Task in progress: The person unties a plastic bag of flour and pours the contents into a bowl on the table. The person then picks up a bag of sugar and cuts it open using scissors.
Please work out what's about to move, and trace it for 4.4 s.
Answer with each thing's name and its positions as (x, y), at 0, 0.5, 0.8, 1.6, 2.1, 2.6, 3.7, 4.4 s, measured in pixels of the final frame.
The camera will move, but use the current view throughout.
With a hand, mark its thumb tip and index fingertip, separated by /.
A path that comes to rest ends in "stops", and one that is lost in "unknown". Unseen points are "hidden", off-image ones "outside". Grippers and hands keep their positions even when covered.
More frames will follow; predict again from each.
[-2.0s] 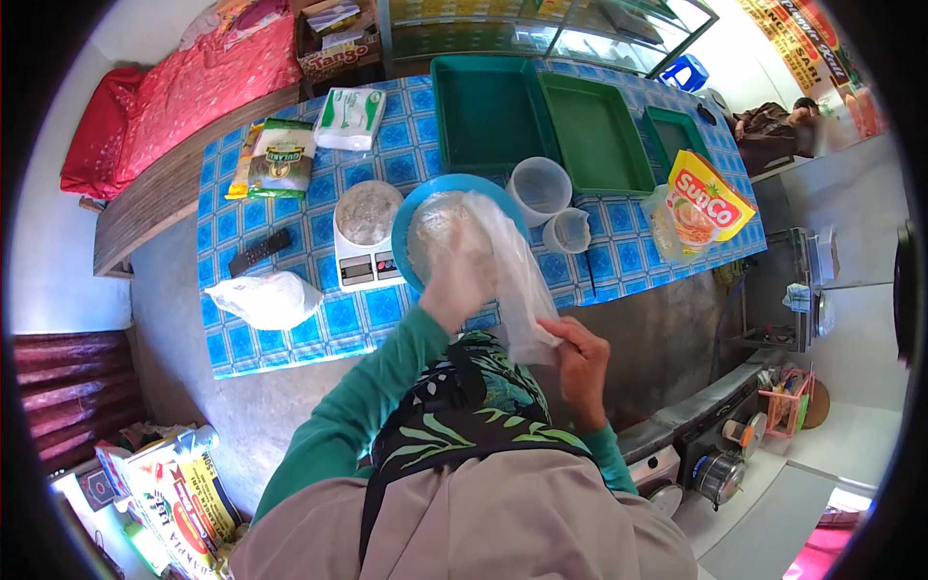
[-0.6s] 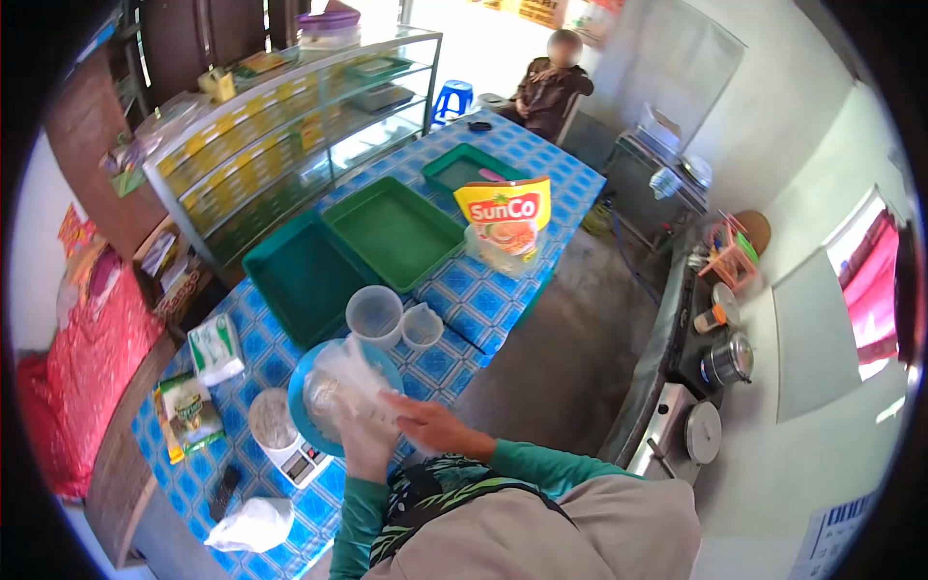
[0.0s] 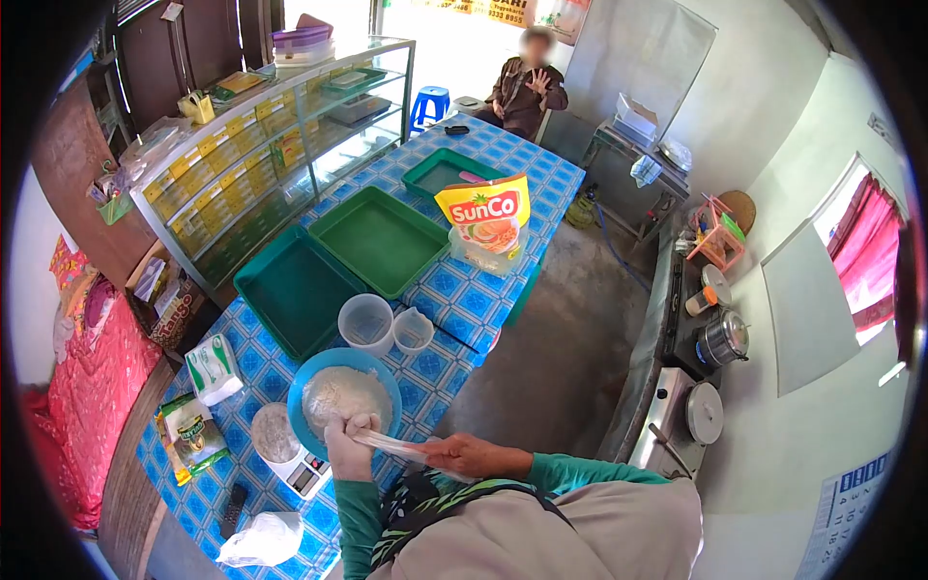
blue plastic bowl: (344, 402) (344, 402) (344, 402) (347, 405) (357, 410) (349, 392) (362, 401) (371, 403)
empty clear plastic bag: (394, 447) (398, 451) (389, 391) (453, 293) (452, 306) stops
white digital kitchen scale: (287, 449) (287, 449) (287, 449) (287, 449) (287, 449) (287, 449) (288, 448) (310, 460)
left hand: (334, 411)/(344, 416) (321, 407)/(335, 417) (303, 417)/(322, 404) (337, 452)/(321, 444) (353, 468)/(328, 452) (304, 469)/(300, 463) (331, 472)/(307, 465) (282, 466)/(255, 479)
right hand: (428, 462)/(405, 447) (429, 462)/(410, 445) (438, 421)/(425, 413) (428, 347)/(430, 334) (407, 421)/(402, 414) (389, 409)/(385, 409) (398, 433)/(391, 431) (405, 433)/(399, 427)

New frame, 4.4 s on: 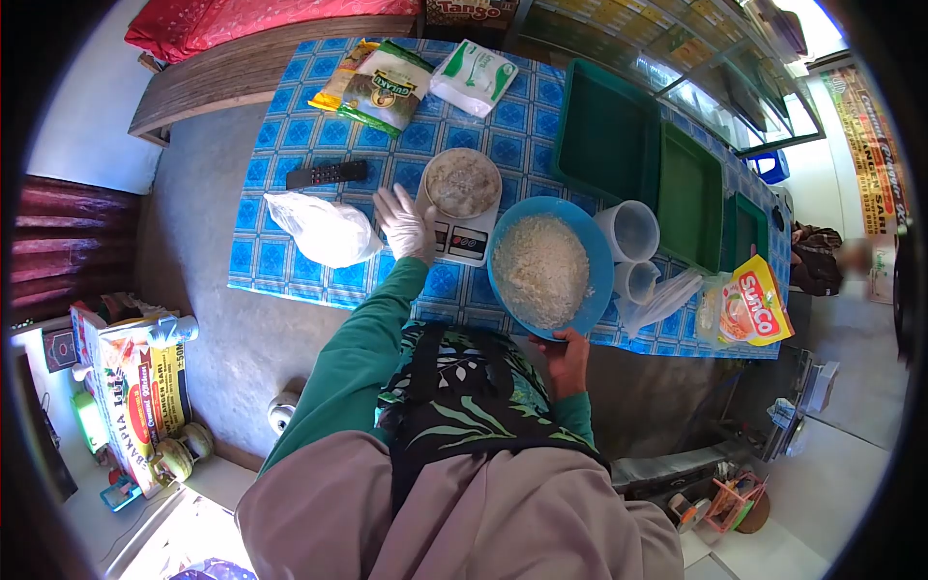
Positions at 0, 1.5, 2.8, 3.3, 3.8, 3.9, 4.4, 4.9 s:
blue plastic bowl: (550, 268) (504, 188) (478, 181) stops
left hand: (434, 209)/(398, 186) (359, 382)/(358, 395) (351, 383)/(356, 388) (352, 386)/(356, 391) (351, 385)/(356, 390) (351, 385)/(356, 390) (351, 377)/(356, 383) (354, 372)/(359, 381)
right hand: (559, 333)/(553, 318) (537, 251)/(523, 242) (513, 237)/(503, 232) (511, 234)/(501, 229) (510, 235)/(500, 228) (510, 235)/(501, 228) (511, 229)/(500, 235) (538, 281)/(515, 289)

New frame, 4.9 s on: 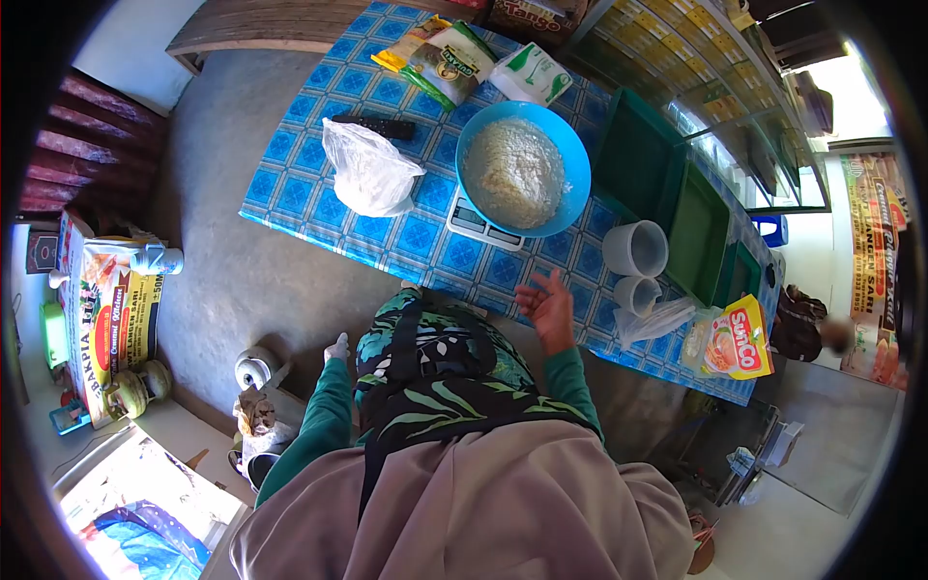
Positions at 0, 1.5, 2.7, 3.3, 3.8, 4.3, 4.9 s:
blue plastic bowl: (522, 170) (522, 170) (522, 170) (522, 170) (487, 156) stops
white digital kitchen scale: (477, 225) (477, 225) (477, 225) (485, 231) (461, 227) (453, 225) (461, 224)
left hand: (345, 331)/(347, 343) (324, 269)/(333, 277) (438, 207)/(435, 192) (452, 208)/(455, 202) (426, 201)/(427, 203) (425, 193)/(426, 191) (424, 234)/(417, 219)
right hand: (559, 270)/(532, 275) (544, 279)/(533, 276) (541, 238)/(554, 222) (542, 221)/(559, 205) (521, 207)/(530, 190) (502, 218)/(519, 188) (528, 268)/(531, 255)

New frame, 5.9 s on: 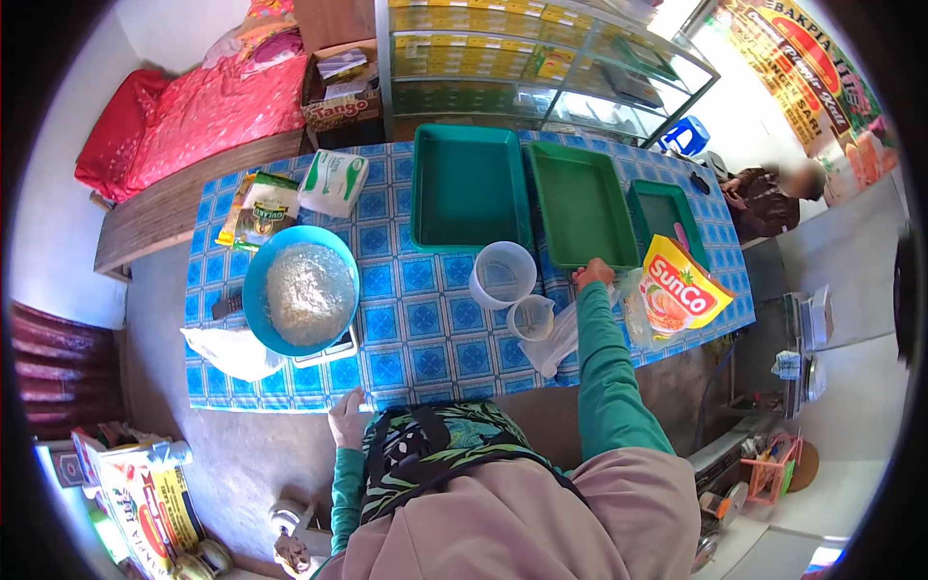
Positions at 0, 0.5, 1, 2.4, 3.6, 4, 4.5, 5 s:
blue plastic bowl: (302, 290) (302, 290) (302, 290) (397, 320) stops
filled white plastic bag: (235, 349) (235, 349) (235, 349) (223, 347) (447, 303) (516, 315) (520, 313) (532, 309)
left hand: (368, 409)/(360, 394) (361, 401)/(366, 395) (349, 423)/(352, 417) (235, 358)/(181, 339) (423, 237)/(438, 227) (544, 248)/(550, 264) (497, 313)/(515, 304) (513, 280)/(533, 287)
right hand: (593, 260)/(592, 259) (540, 234)/(552, 229) (543, 226)/(546, 224) (428, 373)/(432, 360) (450, 374)/(467, 294) (516, 372)/(518, 323) (553, 334)/(541, 333) (552, 288)/(545, 302)

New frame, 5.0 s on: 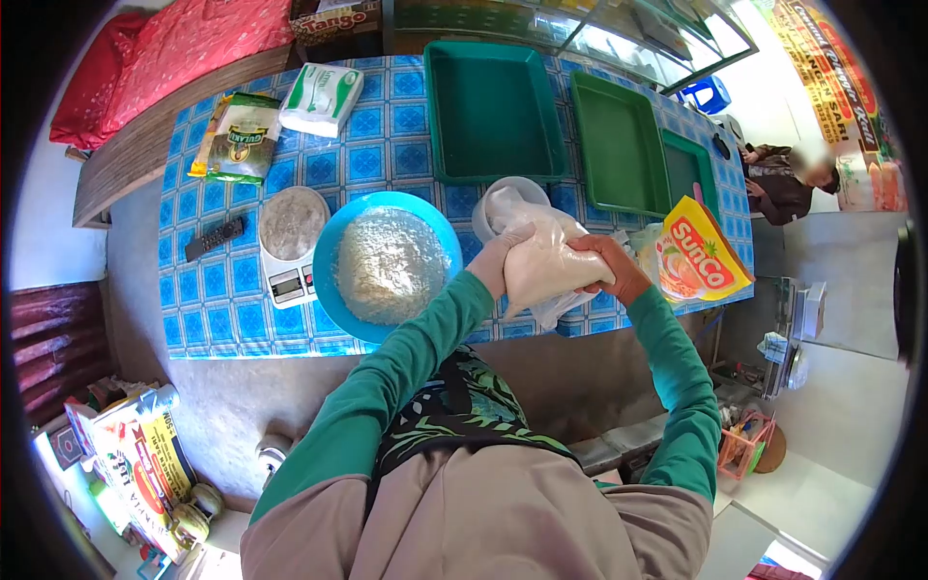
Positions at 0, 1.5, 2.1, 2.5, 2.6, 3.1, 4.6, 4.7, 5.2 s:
filled white plastic bag: (545, 255) (558, 259) (551, 265) (544, 277) (541, 279) (557, 267) (580, 268) (579, 254) (413, 110)
left hand: (530, 224)/(551, 233) (559, 237)/(570, 236) (542, 238)/(552, 238) (551, 283)/(547, 275) (555, 297)/(553, 287) (558, 285)/(555, 272) (558, 282)/(561, 274) (553, 261)/(557, 249) (370, 88)/(380, 70)
right hand: (575, 239)/(563, 252) (576, 238)/(570, 246) (571, 258)/(563, 257) (563, 296)/(559, 275) (561, 296)/(558, 274) (590, 257)/(582, 240) (625, 269)/(622, 262) (634, 242)/(629, 234) (466, 62)/(462, 63)

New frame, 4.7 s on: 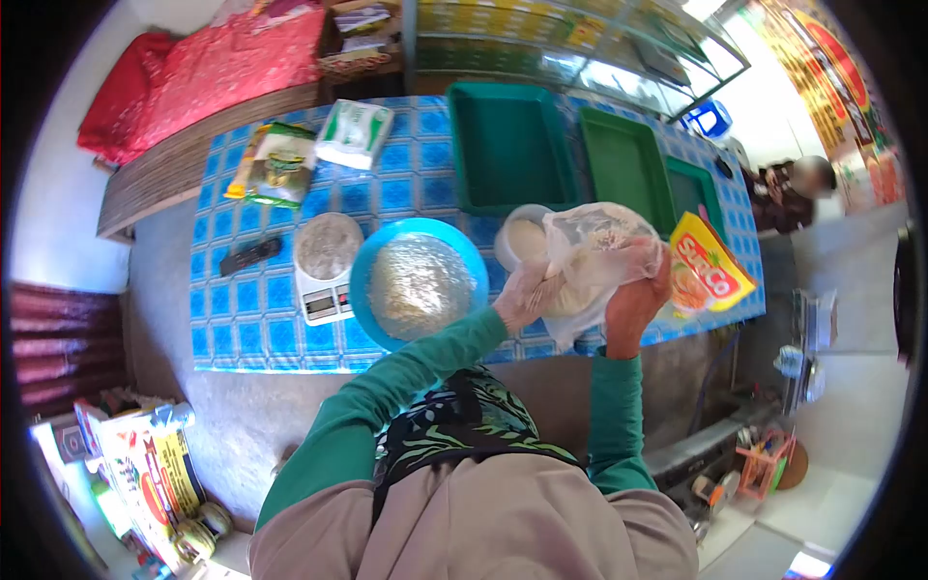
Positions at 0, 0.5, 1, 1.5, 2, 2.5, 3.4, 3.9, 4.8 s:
blue plastic bowl: (419, 284) (419, 284) (419, 284) (419, 284) (419, 284) (430, 254) stops
filled white plastic bag: (592, 265) (450, 141) (412, 158) (403, 160) stops
small clear measuring cup: hidden hidden hidden (557, 280) (557, 280) (557, 280) (534, 289) (315, 264) (505, 312)
left hand: (569, 270)/(572, 261) (414, 120)/(420, 106) (370, 131)/(371, 133) (370, 128)/(374, 130) (313, 298)/(280, 276) (326, 328)/(306, 287) (320, 294)/(307, 291) (303, 302)/(298, 298) (269, 217)/(255, 224)
right hand: (636, 246)/(632, 239) (490, 100)/(487, 102) (438, 124)/(438, 125) (435, 127)/(435, 128) (477, 307)/(500, 297) (448, 314)/(451, 301) (537, 316)/(542, 298) (328, 285)/(324, 273) (520, 326)/(514, 331)

